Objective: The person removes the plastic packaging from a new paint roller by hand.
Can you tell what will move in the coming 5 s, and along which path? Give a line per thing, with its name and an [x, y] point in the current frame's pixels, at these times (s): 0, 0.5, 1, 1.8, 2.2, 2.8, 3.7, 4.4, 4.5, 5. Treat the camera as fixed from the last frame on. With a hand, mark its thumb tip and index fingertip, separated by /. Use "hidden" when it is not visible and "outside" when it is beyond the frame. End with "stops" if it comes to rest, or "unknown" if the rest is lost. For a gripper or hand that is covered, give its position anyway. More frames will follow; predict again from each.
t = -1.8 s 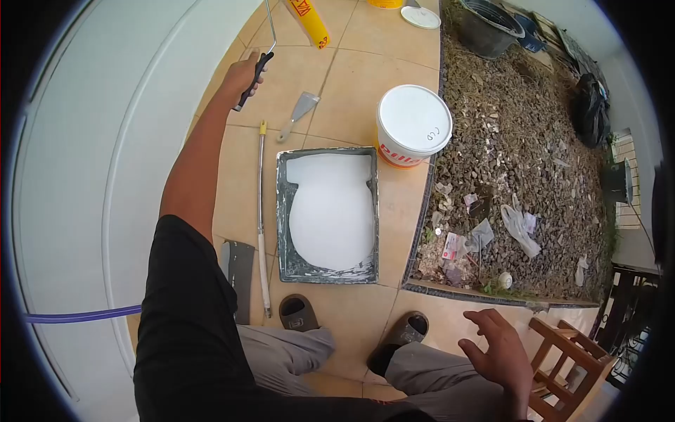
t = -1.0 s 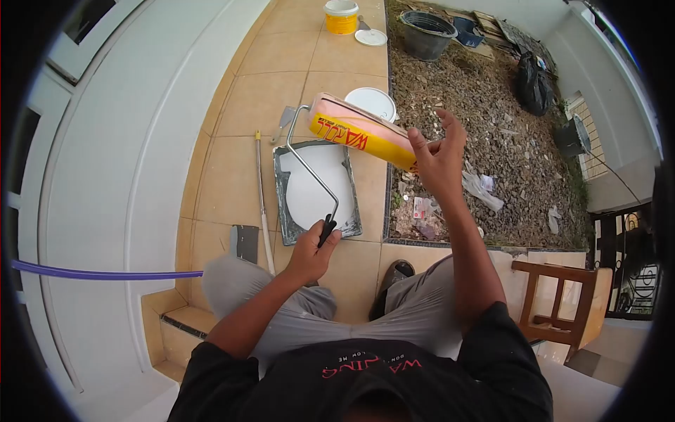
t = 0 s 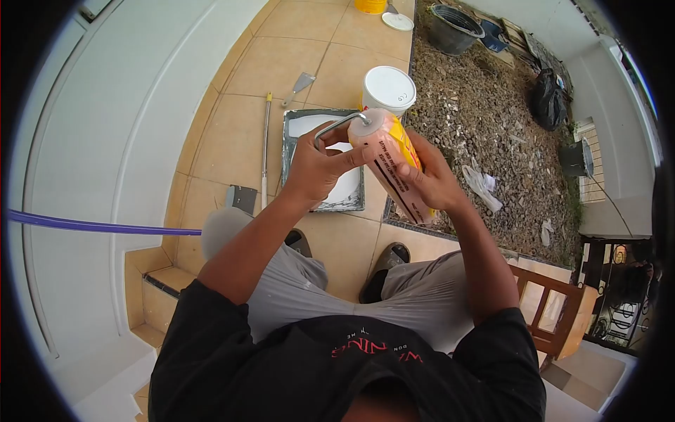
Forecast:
pink paint roller with black handle: [390, 161] [392, 170] [396, 195] [377, 132] [357, 111] [401, 169] [382, 173] [372, 181] [367, 174] [377, 171]
yellow and clear plastic wrapper: [392, 164] [394, 174] [396, 198] [378, 135] [361, 115] [405, 176] [386, 184] [378, 194] [377, 191] [379, 173]
left hand: [372, 152]/[363, 126] [376, 155]/[368, 147] [380, 170]/[378, 143] [301, 99]/[312, 111] [269, 94]/[293, 104] [378, 174]/[369, 142] [393, 199]/[365, 151] [374, 194]/[364, 151] [374, 188]/[358, 150] [340, 147]/[333, 115]
right hand: [394, 165]/[385, 140] [398, 143]/[402, 131] [403, 144]/[399, 143] [445, 141]/[432, 139] [443, 127]/[434, 125] [423, 146]/[414, 129] [399, 164]/[407, 160] [394, 162]/[388, 156] [385, 167]/[380, 155] [432, 137]/[420, 138]

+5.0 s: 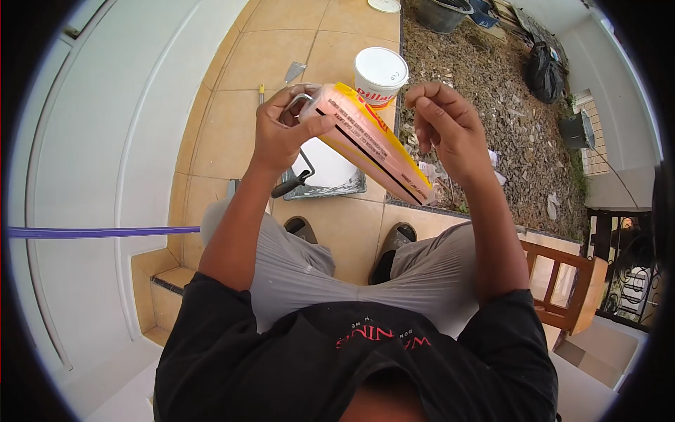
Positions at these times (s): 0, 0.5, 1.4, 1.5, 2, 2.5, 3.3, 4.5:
pink paint roller with black handle: [369, 142] [288, 79] [350, 102] [353, 103] [356, 103] [364, 96] [365, 104] [370, 130]
yellow and clear plastic wrapper: [371, 143] [290, 82] [353, 102] [355, 103] [359, 104] [364, 94] [365, 104] [371, 133]
left hand: [329, 120]/[320, 91] [227, 78]/[247, 74] [260, 78]/[277, 80] [265, 78]/[279, 82] [280, 86]/[282, 80] [297, 82]/[289, 87] [319, 106]/[297, 72] [358, 134]/[342, 107]
right hand: [421, 101]/[409, 103] [427, 118]/[420, 114] [432, 117]/[426, 107] [430, 118]/[428, 110] [432, 102]/[427, 110] [426, 99]/[417, 91] [417, 115]/[411, 110] [385, 132]/[390, 128]

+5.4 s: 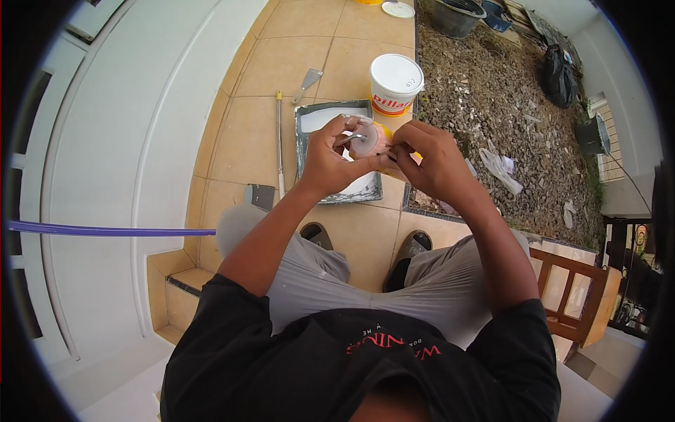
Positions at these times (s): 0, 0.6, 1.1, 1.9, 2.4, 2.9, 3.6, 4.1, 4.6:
pink paint roller with black handle: [377, 143] [384, 154] [396, 171] [411, 218] [413, 180] [391, 169] [391, 191] [383, 198] [396, 212]
yellow and clear plastic wrapper: [383, 147] [388, 165] [399, 177] [411, 218] [415, 180] [393, 172] [393, 197] [384, 202] [398, 219]
left hand: [381, 160]/[369, 125] [377, 156]/[367, 132] [382, 163]/[379, 135] [369, 187]/[370, 163] [371, 172]/[366, 148] [361, 167]/[357, 141] [370, 193]/[379, 161] [356, 212]/[357, 177] [345, 217]/[349, 182]
right hand: [398, 151]/[402, 146] [401, 138]/[406, 133] [401, 152]/[397, 141] [449, 120]/[449, 119] [453, 130]/[435, 110] [405, 180]/[395, 156] [407, 193]/[407, 181] [401, 217]/[407, 202] [441, 235]/[459, 229]

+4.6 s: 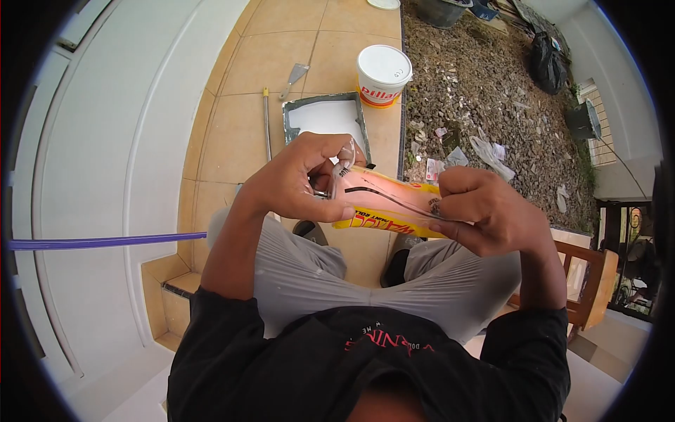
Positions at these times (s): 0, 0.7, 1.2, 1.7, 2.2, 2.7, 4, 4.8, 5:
pink paint roller with black handle: [394, 205] [416, 171] [445, 247] [425, 327] [389, 338] [387, 337] [378, 333] [447, 295] [448, 302]
yellow and clear plastic wrapper: [397, 211] [424, 174] [454, 239] [436, 314] [394, 325] [394, 324] [385, 315] [452, 295] [451, 299]
left hand: [342, 213]/[344, 176] [368, 184]/[342, 150] [412, 316]/[368, 271] [399, 356]/[380, 331] [372, 363]/[346, 346] [368, 363]/[344, 349] [372, 370]/[354, 362] [319, 326]/[306, 335] [349, 316]/[341, 314]
right hand: [442, 226]/[460, 219] [457, 211]/[463, 147] [460, 261]/[463, 258] [443, 372]/[439, 365] [425, 375]/[413, 370] [420, 373]/[407, 370] [386, 364]/[397, 348] [472, 298]/[470, 297] [462, 302]/[461, 302]

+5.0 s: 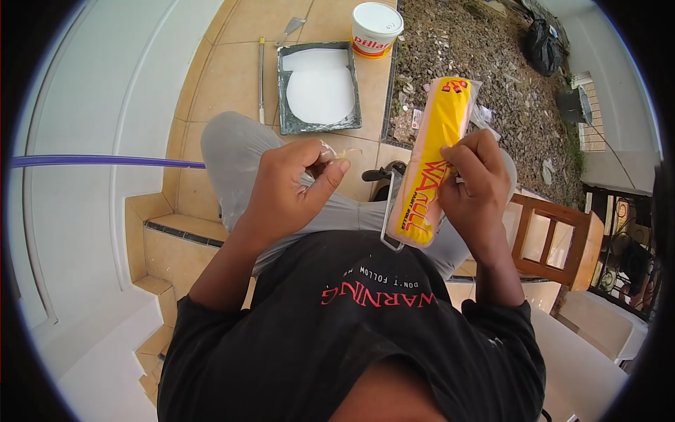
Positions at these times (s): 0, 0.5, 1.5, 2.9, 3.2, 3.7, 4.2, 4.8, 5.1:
pink paint roller with black handle: [436, 160] [421, 183] [389, 206] [394, 178] [383, 179] [381, 205] [388, 204] [401, 196] [396, 202]
yellow and clear plastic wrapper: [438, 156] [422, 176] [395, 191] [406, 179] [386, 184] [404, 190] [412, 195] [422, 190] [418, 194]
left hand: [336, 164]/[327, 165] [411, 195]/[384, 185] [338, 194]/[319, 199] [350, 183]/[354, 157] [336, 179]/[346, 155] [328, 197]/[323, 189] [388, 204]/[396, 192] [396, 187]/[387, 182] [391, 163]/[384, 161]
right hand: [450, 165]/[448, 155] [437, 181]/[437, 176] [412, 202]/[417, 197] [411, 189]/[415, 167] [399, 202]/[400, 189] [409, 231]/[400, 224] [393, 242]/[384, 225] [384, 239]/[387, 232] [378, 250]/[381, 243]

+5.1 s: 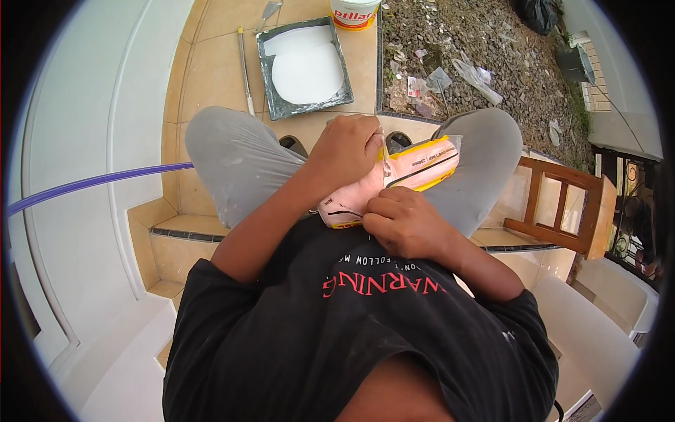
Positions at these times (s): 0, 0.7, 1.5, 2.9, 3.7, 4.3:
pink paint roller with black handle: [388, 179] [373, 149] [373, 151] [372, 134] [388, 135] [386, 139]
yellow and clear plastic wrapper: [411, 168] [396, 126] [391, 120] [371, 93] [394, 97] [365, 96]
left hand: [379, 137]/[371, 136] [368, 111]/[375, 112] [355, 115]/[366, 116] [360, 124]/[370, 126] [382, 150]/[364, 149] [366, 160]/[358, 175]
right hand: [373, 234]/[375, 226] [406, 200]/[396, 188] [393, 205]/[397, 194] [387, 131]/[392, 116] [418, 134]/[423, 131] [408, 123]/[401, 114]

